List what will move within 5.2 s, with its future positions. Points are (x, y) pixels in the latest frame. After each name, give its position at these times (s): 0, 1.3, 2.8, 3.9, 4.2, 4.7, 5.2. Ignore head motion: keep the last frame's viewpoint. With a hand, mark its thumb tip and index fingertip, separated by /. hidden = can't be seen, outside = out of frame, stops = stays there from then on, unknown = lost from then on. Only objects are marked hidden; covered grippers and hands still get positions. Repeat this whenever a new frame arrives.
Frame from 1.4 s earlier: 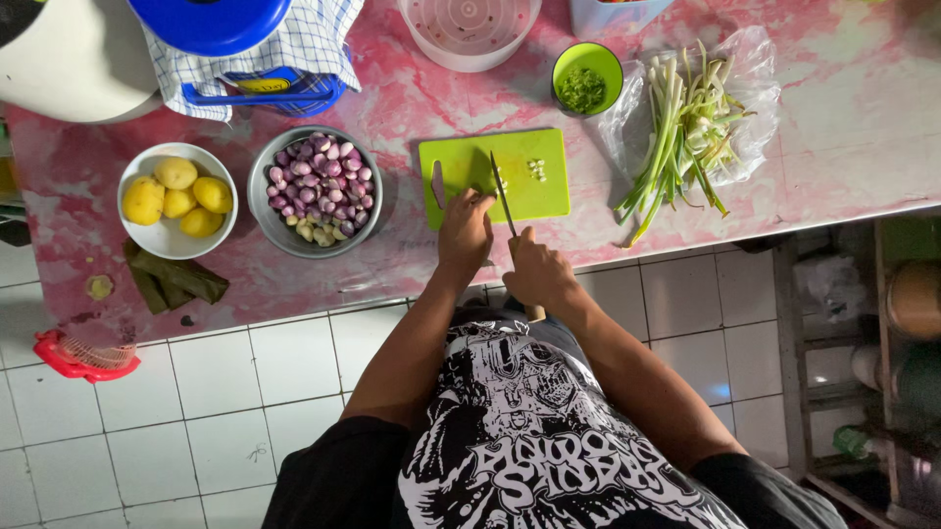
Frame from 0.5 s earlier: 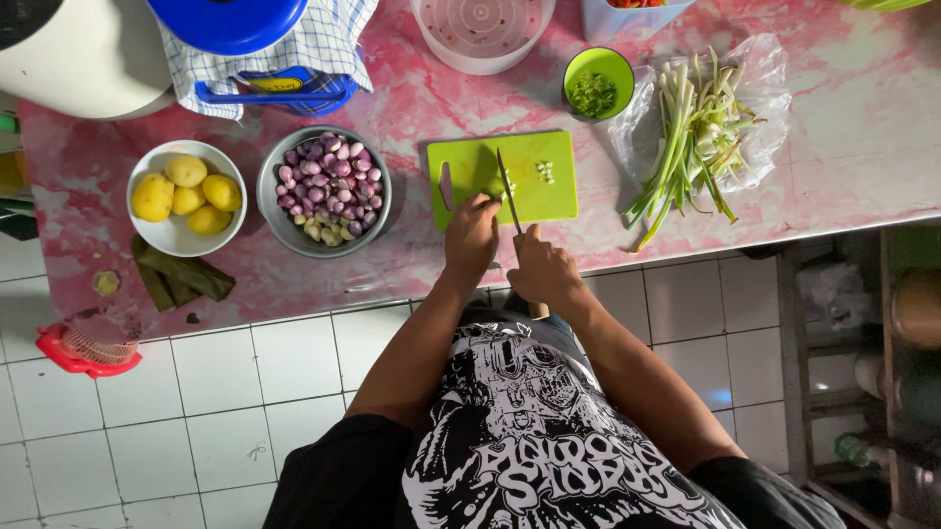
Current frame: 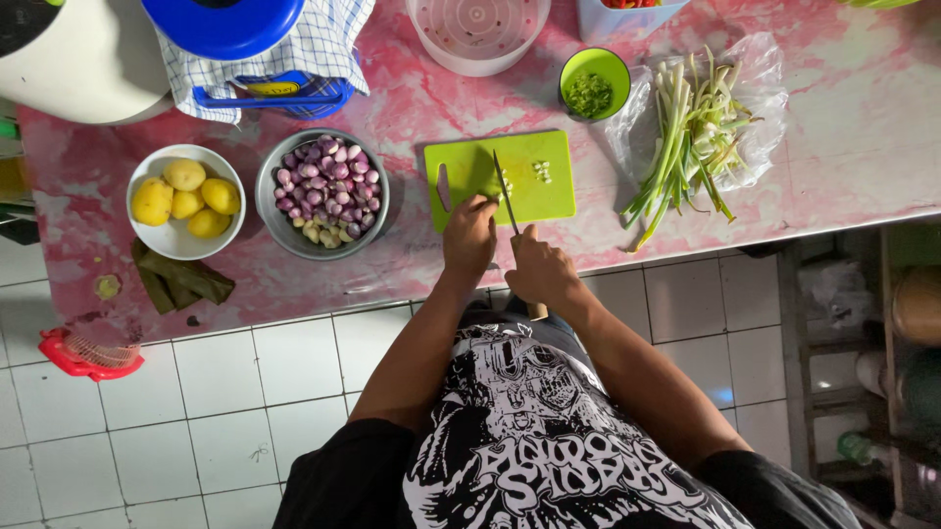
kitchen knife: (512, 216) (511, 215) (510, 223) (536, 218) (546, 217) stops
left hand: (490, 217)/(496, 204) (488, 217)/(496, 205) (488, 211)/(492, 202) (489, 212)/(491, 204) (490, 215)/(492, 208) (522, 216)/(531, 187) (520, 210)/(531, 186)
right hand: (515, 273)/(532, 239) (512, 271)/(530, 234) (514, 277)/(528, 249) (534, 270)/(550, 248) (550, 271)/(563, 247) (562, 247)/(572, 223) (574, 253)/(570, 217)

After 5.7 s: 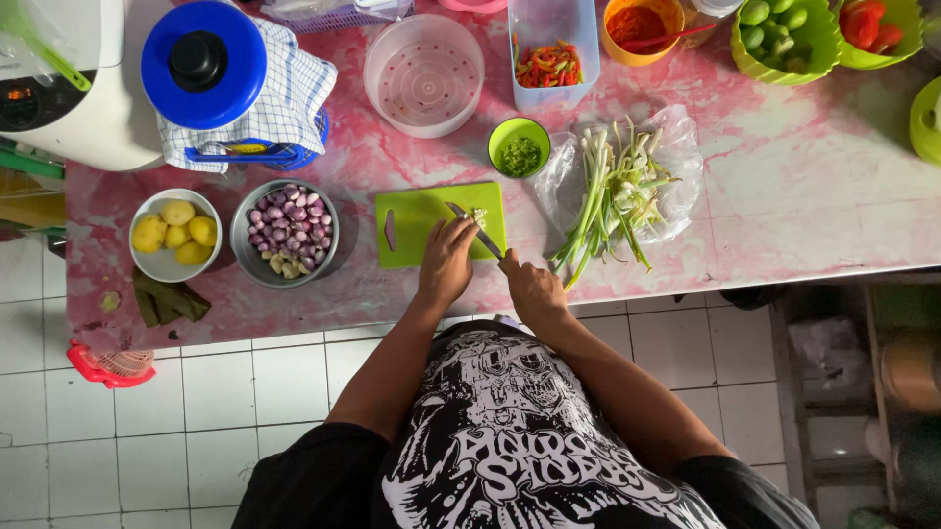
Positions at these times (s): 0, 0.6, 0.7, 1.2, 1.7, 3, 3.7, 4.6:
kitchen knife: (490, 244) (489, 240) (491, 241) (487, 244) (489, 247) (475, 249) stops
spring onion stalk piece: hidden hidden hidden hidden (423, 233) (440, 227) (454, 213) (453, 217)
left hand: (463, 248)/(475, 225) (455, 247)/(458, 215) (456, 243)/(458, 214) (463, 230)/(478, 209) (423, 253)/(416, 231) (433, 234)/(439, 228) (444, 229)/(456, 218) (441, 234)/(449, 230)
right hand: (510, 277)/(515, 256) (513, 275)/(515, 250) (512, 274)/(514, 248) (510, 273)/(511, 251) (504, 294)/(513, 269) (478, 296)/(497, 273) (478, 290)/(488, 269) (475, 293)/(490, 267)

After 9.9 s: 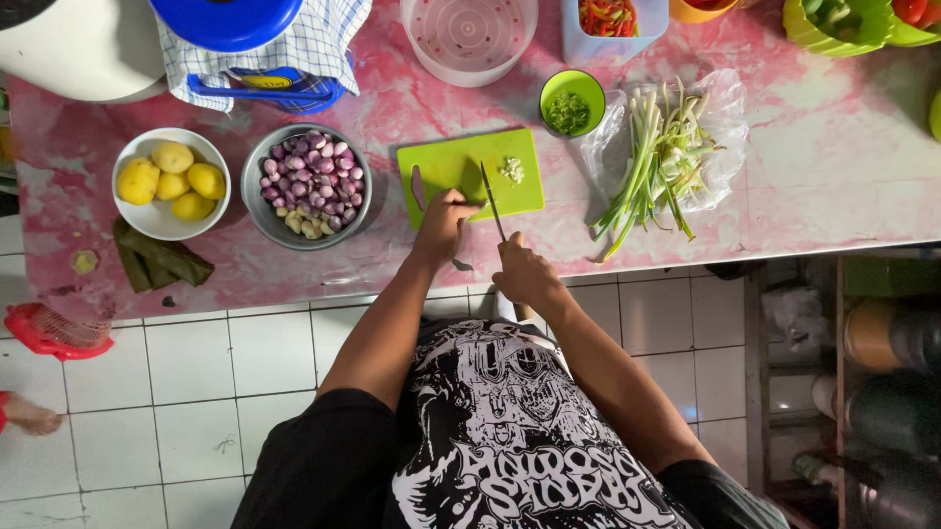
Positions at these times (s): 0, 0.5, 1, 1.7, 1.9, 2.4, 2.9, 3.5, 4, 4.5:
spring onion stalk piece: (481, 206) (481, 210) (475, 209) (478, 211) (474, 219) (469, 214) (470, 227) (471, 210) (477, 200) (479, 193)
left hand: (459, 216)/(482, 206) (464, 219)/(480, 210) (463, 216)/(476, 209) (463, 219)/(478, 210) (458, 219)/(479, 213) (461, 219)/(475, 206) (456, 223)/(467, 222) (468, 215)/(467, 208) (471, 209)/(475, 200) (466, 211)/(479, 199)

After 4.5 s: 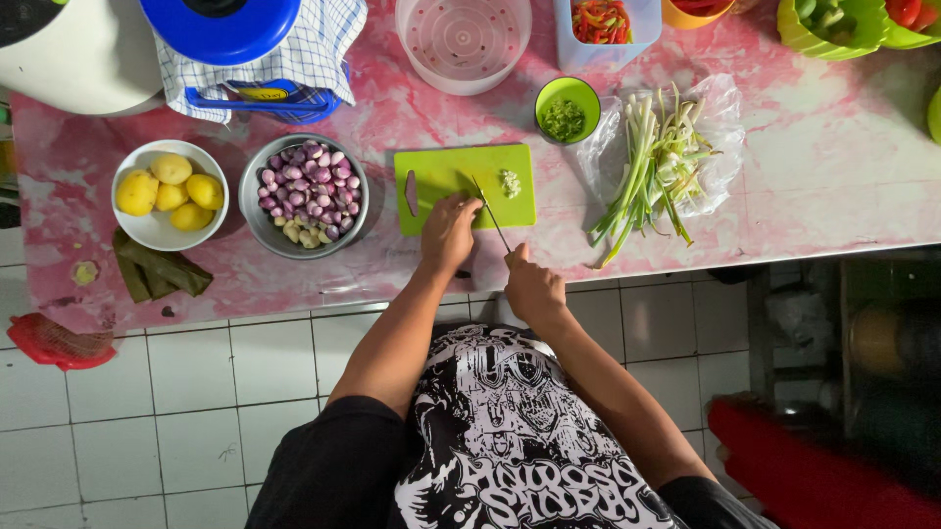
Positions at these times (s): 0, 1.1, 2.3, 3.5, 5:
right hand: (518, 281)/(529, 246) (501, 275)/(518, 258) (501, 282)/(521, 252) (504, 286)/(514, 261) (499, 290)/(513, 254)

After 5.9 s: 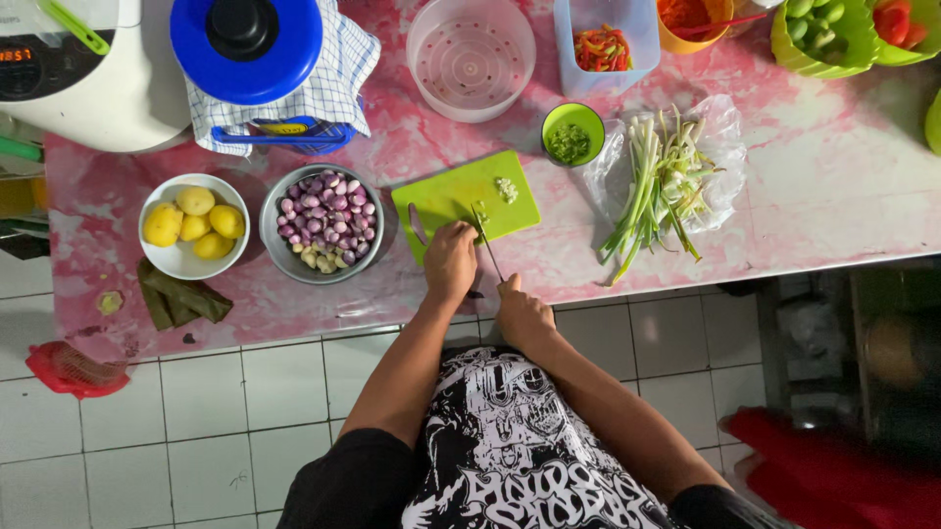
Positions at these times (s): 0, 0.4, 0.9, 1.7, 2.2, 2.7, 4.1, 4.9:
kitchen knife: (493, 259) (492, 257) (492, 253) (495, 246) (497, 242) (499, 247) (495, 240) (492, 236)
right hand: (500, 298)/(515, 286) (504, 311)/(516, 287) (499, 307)/(514, 284) (506, 299)/(521, 268) (509, 294)/(522, 268) (509, 301)/(524, 274) (506, 297)/(524, 265) (497, 293)/(511, 269)

